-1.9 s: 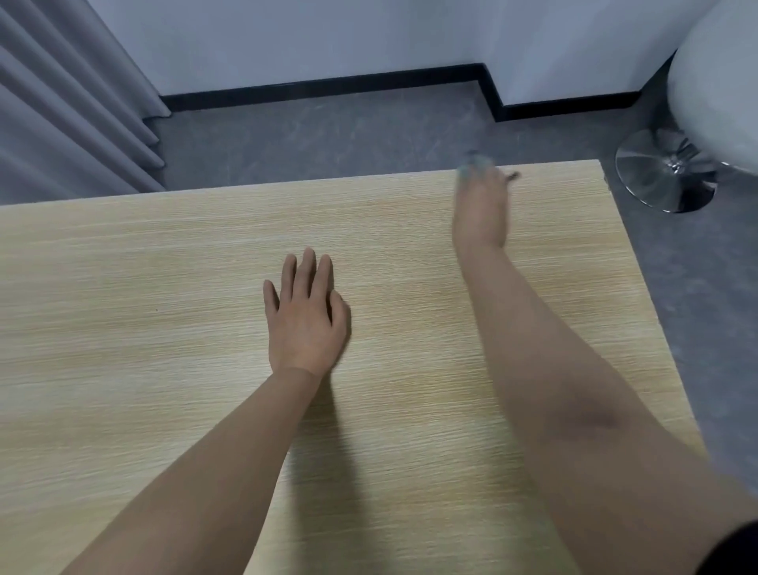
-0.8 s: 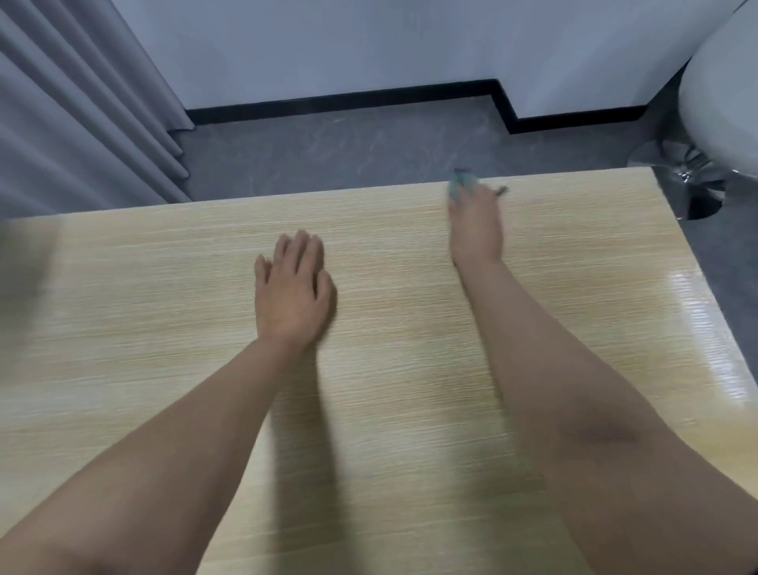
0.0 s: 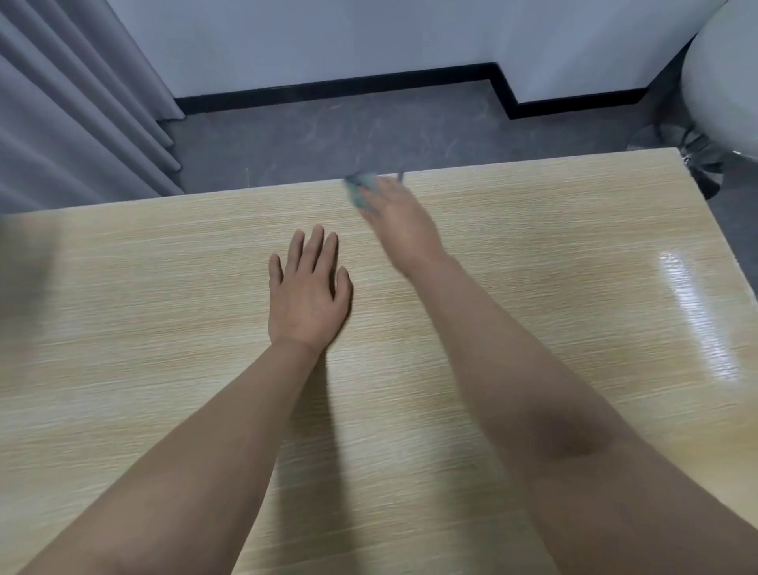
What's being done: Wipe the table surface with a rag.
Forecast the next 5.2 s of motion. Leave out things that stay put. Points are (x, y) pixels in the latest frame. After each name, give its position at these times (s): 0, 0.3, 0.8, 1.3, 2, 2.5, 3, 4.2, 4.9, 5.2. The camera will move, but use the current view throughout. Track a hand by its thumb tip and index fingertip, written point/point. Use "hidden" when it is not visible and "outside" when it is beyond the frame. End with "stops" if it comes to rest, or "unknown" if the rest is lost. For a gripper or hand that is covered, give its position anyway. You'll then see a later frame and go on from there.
blue-green rag: (366, 192) (504, 182) (515, 210) (533, 222) (415, 283) (490, 302) (529, 328) (481, 432) (421, 541) (618, 490)
left hand: (338, 264)/(328, 228) (339, 264)/(329, 229) (339, 267)/(329, 230) (339, 269)/(329, 230) (335, 297)/(329, 257) (341, 388)/(333, 338) (339, 430)/(329, 376) (341, 484)/(332, 426) outside/(354, 514) outside/(355, 529)
right hand: (365, 201)/(357, 179) (495, 196)/(503, 183) (506, 220)/(512, 207) (527, 235)/(536, 219) (411, 308)/(412, 278) (485, 326)/(486, 293) (529, 353)/(525, 317) (480, 461)/(477, 416) (443, 568)/(412, 523) (622, 521)/(617, 474)

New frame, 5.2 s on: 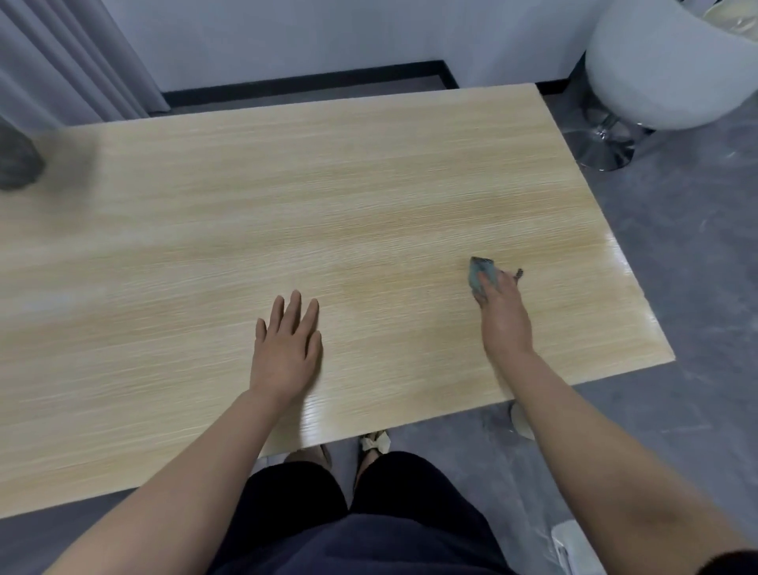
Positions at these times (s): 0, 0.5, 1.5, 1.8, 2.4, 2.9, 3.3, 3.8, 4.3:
blue-green rag: (484, 276) (473, 286) (350, 367) (477, 325) (483, 348) (450, 368) (296, 414) (307, 385) (359, 354)
left hand: (316, 331)/(313, 298) (319, 341)/(313, 308) (321, 364)/(313, 330) (320, 370)/(312, 335) (308, 402)/(307, 355) (305, 406)/(303, 367) (273, 415)/(272, 377) (206, 426)/(204, 387) (198, 414)/(198, 382)
right hand: (487, 294)/(484, 268) (479, 305)/(469, 274) (375, 385)/(345, 357) (491, 353)/(483, 315) (494, 380)/(486, 343) (462, 391)/(439, 355) (319, 441)/(289, 411) (325, 415)/(303, 376) (371, 384)/(357, 338)

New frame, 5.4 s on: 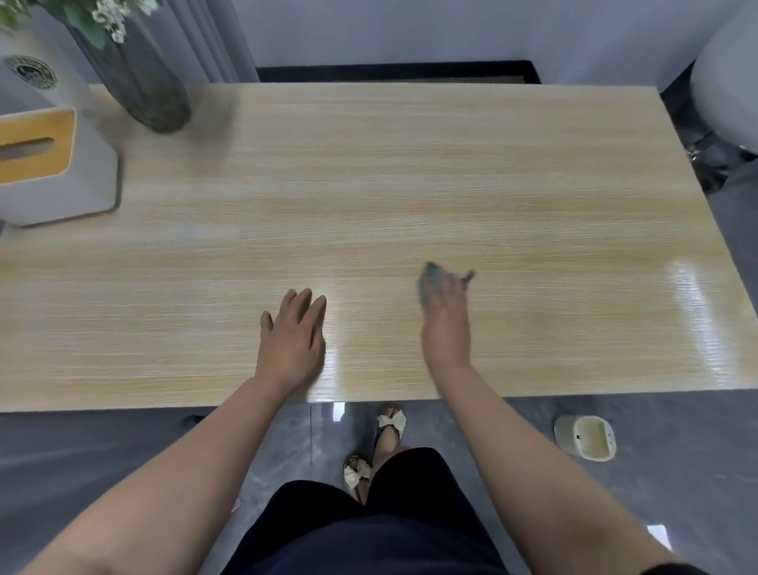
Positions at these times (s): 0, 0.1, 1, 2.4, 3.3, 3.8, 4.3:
blue-green rag: (435, 282) (356, 320) (442, 234) (363, 249) (410, 175) (382, 181) (373, 173)
left hand: (314, 324)/(318, 294) (312, 316)/(314, 287) (309, 294)/(308, 266) (308, 254)/(309, 225) (309, 212)/(310, 190) (314, 174)/(310, 152) (315, 161)/(311, 139)
right hand: (443, 305)/(431, 268) (377, 335)/(349, 308) (453, 252)/(439, 222) (378, 254)/(362, 236) (414, 183)/(403, 166) (393, 185)/(377, 175) (387, 182)/(367, 165)

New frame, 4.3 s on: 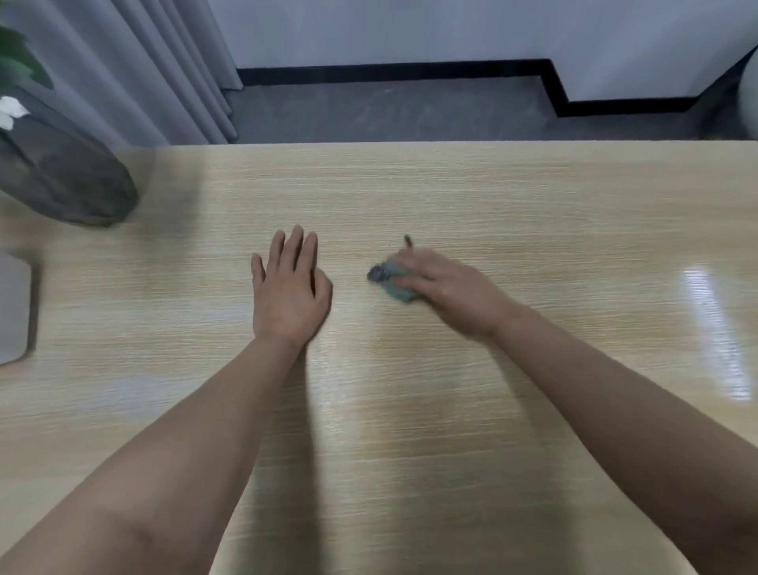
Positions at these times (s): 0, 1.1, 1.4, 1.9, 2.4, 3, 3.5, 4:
blue-green rag: (394, 280) (348, 189) (455, 146) (446, 137) (453, 173) (444, 236) (391, 277) (362, 229)
left hand: (314, 267)/(308, 231) (316, 265)/(309, 230) (299, 231)/(295, 206) (297, 226)/(285, 194) (295, 227)/(286, 197) (241, 311)/(241, 275) (232, 322)/(238, 283) (213, 287)/(208, 249)
right hand: (414, 291)/(387, 271) (355, 204)/(342, 181) (459, 162)/(455, 133) (450, 159)/(449, 128) (459, 200)/(450, 167) (448, 258)/(436, 228) (404, 292)/(378, 265) (374, 243)/(356, 216)

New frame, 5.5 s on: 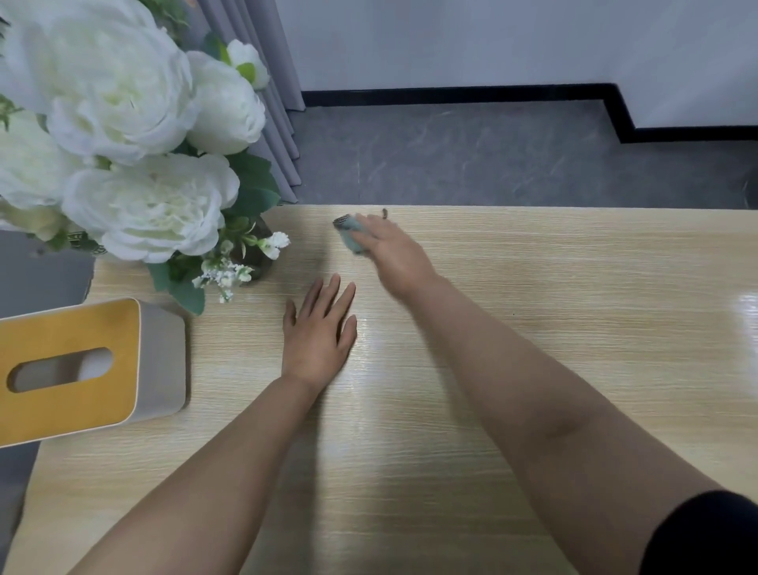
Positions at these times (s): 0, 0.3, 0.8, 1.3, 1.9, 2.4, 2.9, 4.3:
blue-green rag: (353, 232) (405, 212) (474, 235) (405, 264) (340, 322) (390, 320) (493, 337) (352, 442)
left hand: (353, 313)/(351, 282) (325, 315)/(318, 279) (303, 330)/(290, 296) (295, 349)/(291, 313) (290, 380)/(282, 342) (292, 406)/(284, 364) (288, 423)/(274, 382) (294, 460)/(291, 413)
right hand: (365, 240)/(348, 216) (395, 214)/(389, 209) (466, 235)/(466, 224) (400, 276)/(389, 253) (344, 335)/(329, 317) (389, 342)/(385, 312) (482, 356)/(476, 325) (344, 457)/(328, 428)

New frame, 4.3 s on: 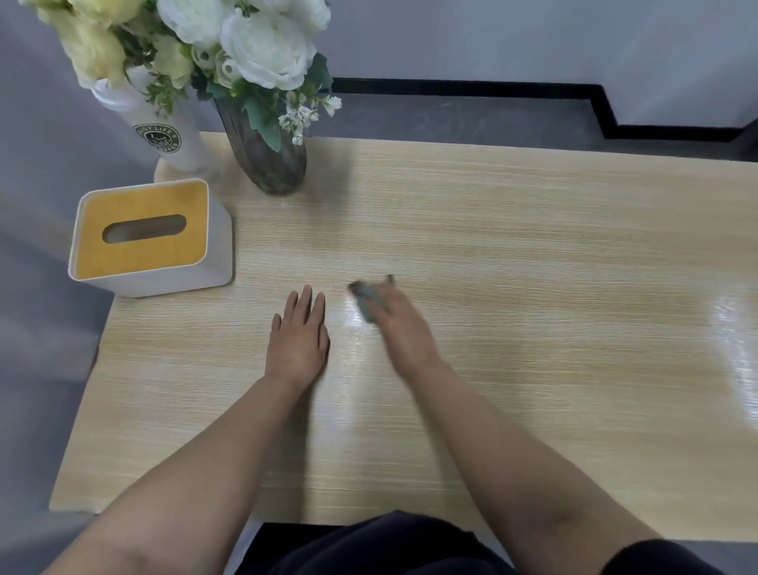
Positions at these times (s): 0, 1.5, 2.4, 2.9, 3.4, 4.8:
blue-green rag: (368, 300) (384, 371) (333, 458) (480, 418) (392, 493) (369, 504)
left hand: (320, 322)/(317, 290) (317, 403)/(315, 365) (307, 434)/(309, 391) (306, 442)/(307, 401) (299, 453)/(305, 411) (297, 455)/(305, 411)
right hand: (362, 310)/(350, 290) (374, 381)/(368, 371) (324, 471)/(318, 445) (477, 445)/(465, 406) (388, 518)/(379, 477) (367, 535)/(360, 492)

